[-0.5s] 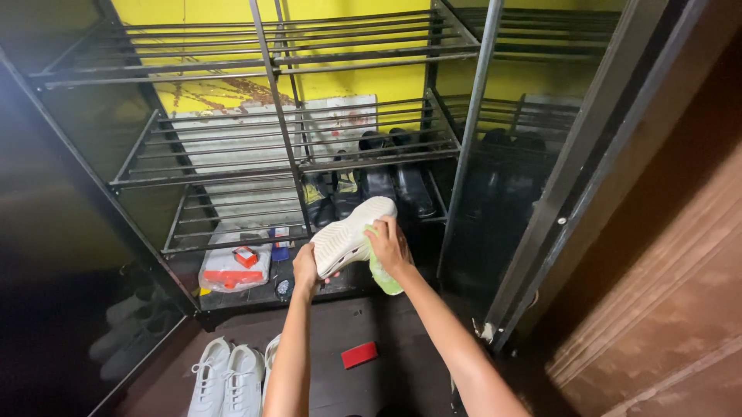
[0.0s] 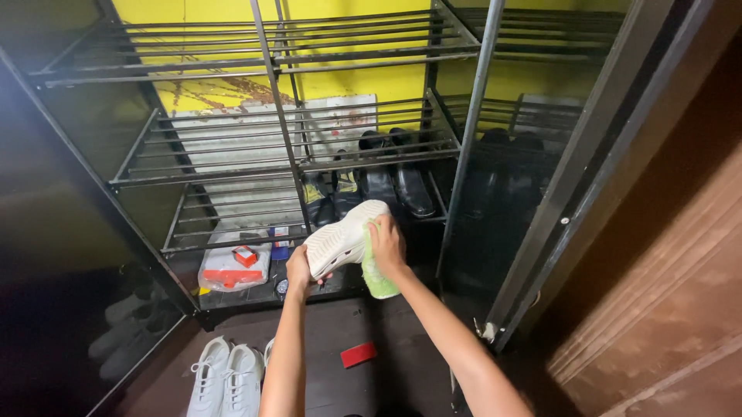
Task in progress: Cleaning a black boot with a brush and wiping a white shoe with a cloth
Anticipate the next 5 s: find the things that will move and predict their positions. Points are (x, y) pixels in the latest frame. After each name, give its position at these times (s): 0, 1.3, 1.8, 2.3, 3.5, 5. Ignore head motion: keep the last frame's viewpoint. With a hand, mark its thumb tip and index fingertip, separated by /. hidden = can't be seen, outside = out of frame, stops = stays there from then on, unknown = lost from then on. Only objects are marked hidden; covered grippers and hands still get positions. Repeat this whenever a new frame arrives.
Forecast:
light green cloth: (377, 275) (378, 275) (369, 277) (384, 274) (376, 276) (367, 287)
right hand: (369, 226)/(377, 221) (366, 224)/(375, 222) (329, 267)/(334, 258) (367, 230)/(375, 223) (331, 266)/(334, 258) (326, 278)/(333, 268)

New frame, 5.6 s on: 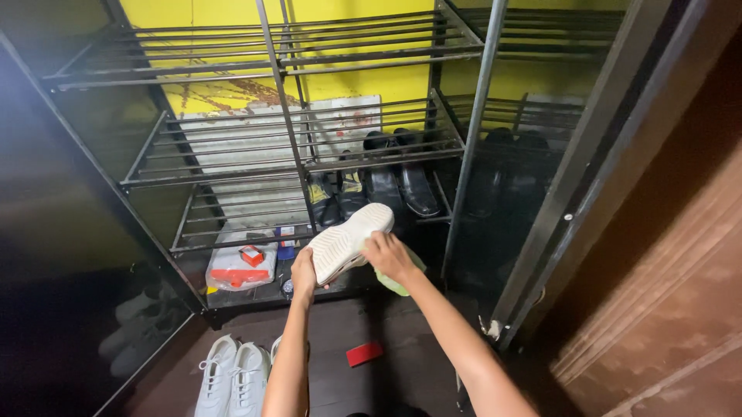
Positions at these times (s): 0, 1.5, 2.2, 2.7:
white clog shoe: (348, 243) (349, 237) (345, 245) (332, 229)
light green cloth: (399, 275) (375, 265) (393, 274) (405, 281)
right hand: (361, 252)/(368, 244) (331, 288)/(332, 276) (380, 226)/(386, 220) (376, 243)/(388, 227)

